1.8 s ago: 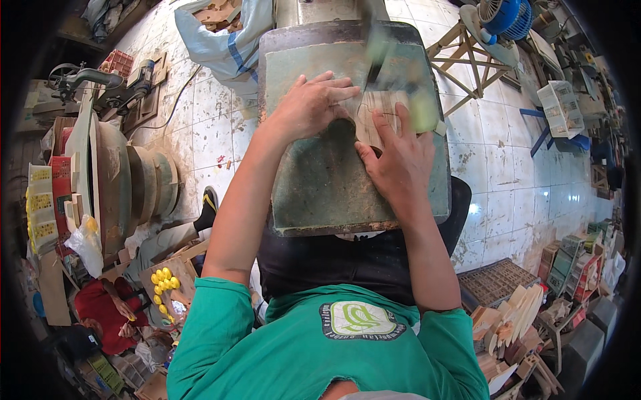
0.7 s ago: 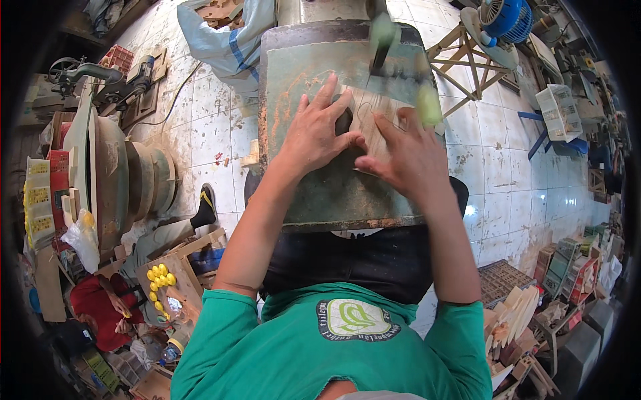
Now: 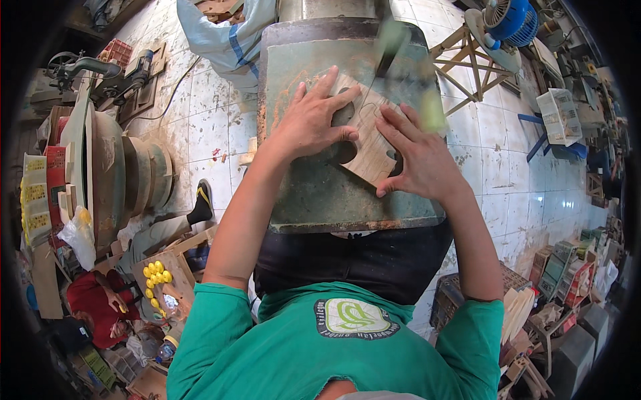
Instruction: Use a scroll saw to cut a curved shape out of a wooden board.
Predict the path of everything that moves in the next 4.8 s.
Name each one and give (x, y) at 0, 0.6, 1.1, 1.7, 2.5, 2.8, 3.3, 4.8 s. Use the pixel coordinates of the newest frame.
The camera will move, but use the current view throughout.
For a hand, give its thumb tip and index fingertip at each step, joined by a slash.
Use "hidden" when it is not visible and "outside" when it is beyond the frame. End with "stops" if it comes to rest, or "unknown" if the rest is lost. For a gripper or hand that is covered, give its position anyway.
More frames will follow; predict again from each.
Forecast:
wooden board with curved cutouts: (369, 135) (364, 133) (363, 131) (359, 131) (359, 126) (357, 125) (356, 124) (355, 117)
left hand: (355, 136)/(356, 89) (350, 134)/(353, 89) (360, 183)/(343, 122) (347, 178)/(341, 118) (337, 173)/(345, 117) (335, 174)/(338, 128) (333, 169)/(337, 123) (342, 166)/(338, 120)
right hand: (381, 195)/(378, 121) (375, 187)/(375, 127) (379, 174)/(376, 126) (374, 172)/(374, 127) (365, 169)/(372, 128) (364, 168)/(372, 127) (360, 167)/(370, 125) (369, 156)/(370, 114)

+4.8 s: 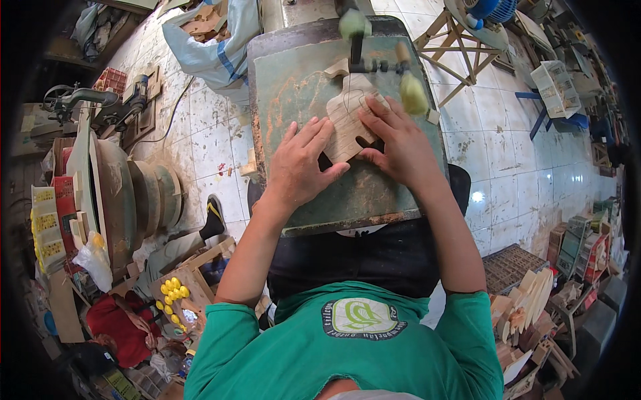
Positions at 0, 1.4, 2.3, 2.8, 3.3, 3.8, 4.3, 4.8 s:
wooden board with curved cutouts: (347, 116) (348, 110) (347, 104) (345, 104) (340, 102) (336, 102) (333, 100) (333, 97)
left hand: (340, 166)/(330, 121) (334, 152)/(334, 100) (338, 149)/(330, 101) (336, 145)/(329, 101) (346, 145)/(327, 102) (351, 143)/(324, 104) (355, 142)/(324, 103) (351, 138)/(325, 100)
right hand: (366, 152)/(360, 111) (347, 161)/(362, 111) (350, 161)/(360, 117) (357, 153)/(360, 111) (366, 148)/(360, 107) (373, 145)/(358, 104) (374, 138)/(358, 99) (371, 140)/(357, 100)

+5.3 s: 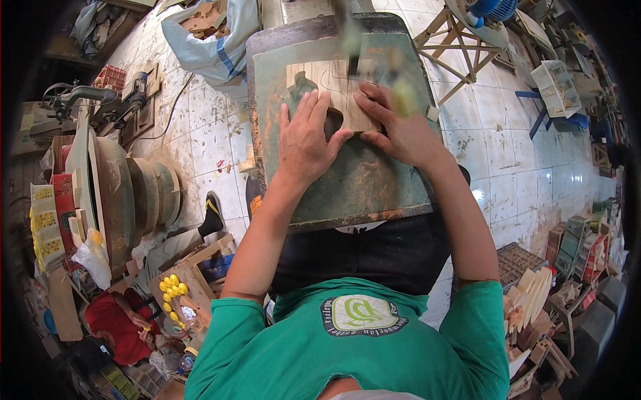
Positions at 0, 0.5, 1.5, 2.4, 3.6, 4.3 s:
wooden board with curved cutouts: (335, 91) (342, 92) (346, 88) (353, 89) (355, 90) (347, 80)
left hand: (346, 132)/(325, 93) (341, 131)/(328, 88) (336, 125)/(335, 82) (332, 116)/(341, 79) (329, 104)/(347, 74) (330, 107)/(334, 73)
right hand: (365, 136)/(358, 96) (370, 140)/(362, 97) (366, 145)/(357, 105) (357, 141)/(358, 105) (348, 135)/(359, 103) (353, 131)/(355, 98)

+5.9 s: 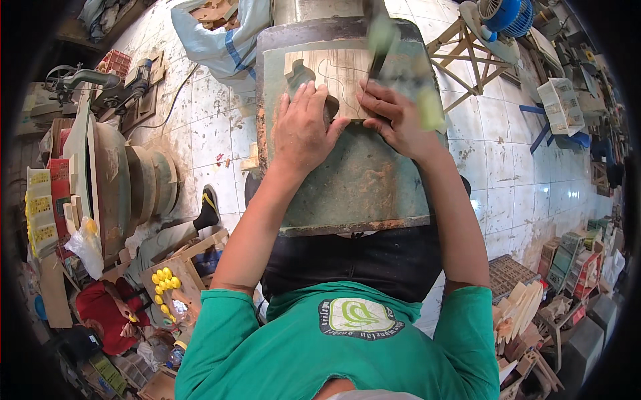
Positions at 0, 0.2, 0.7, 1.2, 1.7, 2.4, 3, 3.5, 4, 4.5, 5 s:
wooden board with curved cutouts: (335, 80) (335, 79) (331, 79) (331, 77) (333, 78) (336, 73) (343, 64) (344, 57) (293, 54) (295, 63) (295, 63)
small curved wooden cutout piece: hidden hidden hidden hidden hidden hidden hidden (389, 94) (409, 108) (377, 179) (363, 182)
left hand: (342, 118)/(323, 86) (343, 118)/(321, 87) (343, 119)/(319, 89) (344, 119)/(320, 89) (341, 115)/(321, 86) (336, 112)/(324, 82) (301, 47)/(308, 42) (305, 40)/(311, 37) (263, 58)/(261, 55) (278, 108)/(259, 92) (330, 194)/(319, 163)
right hand: (367, 124)/(360, 96) (368, 121)/(358, 95) (371, 116)/(355, 93) (367, 118)/(354, 95) (367, 118)/(357, 96) (368, 117)/(362, 94) (378, 109)/(372, 84) (383, 104)/(374, 84) (405, 133)/(411, 110) (377, 199)/(385, 175) (362, 199)/(366, 172)

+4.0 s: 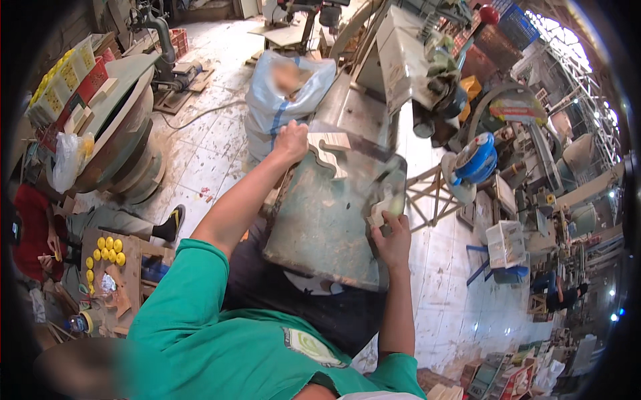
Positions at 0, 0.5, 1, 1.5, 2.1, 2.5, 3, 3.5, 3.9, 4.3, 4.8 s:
small curved wooden cutout piece: (382, 212) (347, 247) (336, 248) (337, 237) (348, 226) (351, 218) stops
left hand: (305, 138)/(304, 135) (301, 176)/(295, 159) (308, 249)/(312, 224) (318, 251)/(330, 231) (331, 242)/(343, 221) (334, 236)/(346, 215) (336, 233)/(347, 212) stops
right hand: (373, 227)/(382, 214) (343, 261)/(353, 246) (330, 260)/(341, 241) (334, 251)/(344, 231) (346, 237)/(353, 217) (349, 230)/(354, 212) stops

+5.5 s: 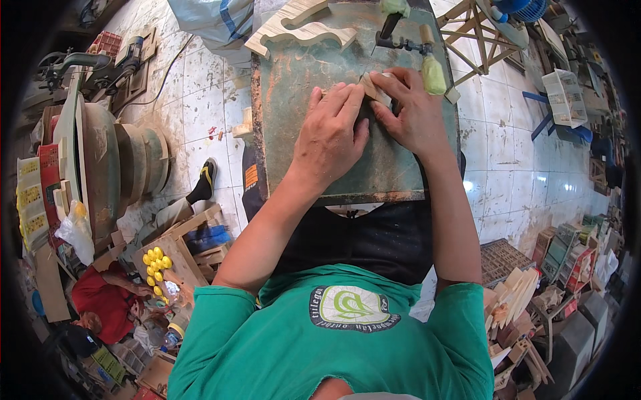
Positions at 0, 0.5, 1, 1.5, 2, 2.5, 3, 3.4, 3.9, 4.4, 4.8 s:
right hand: (375, 106)/(373, 77) (377, 105)/(373, 77) (376, 105)/(373, 77) (375, 106)/(374, 77) (375, 105)/(374, 77) (374, 105)/(374, 76) (372, 103)/(373, 76) (371, 103)/(373, 76) (373, 108)/(377, 76) (374, 114)/(375, 75) (381, 129)/(380, 82)

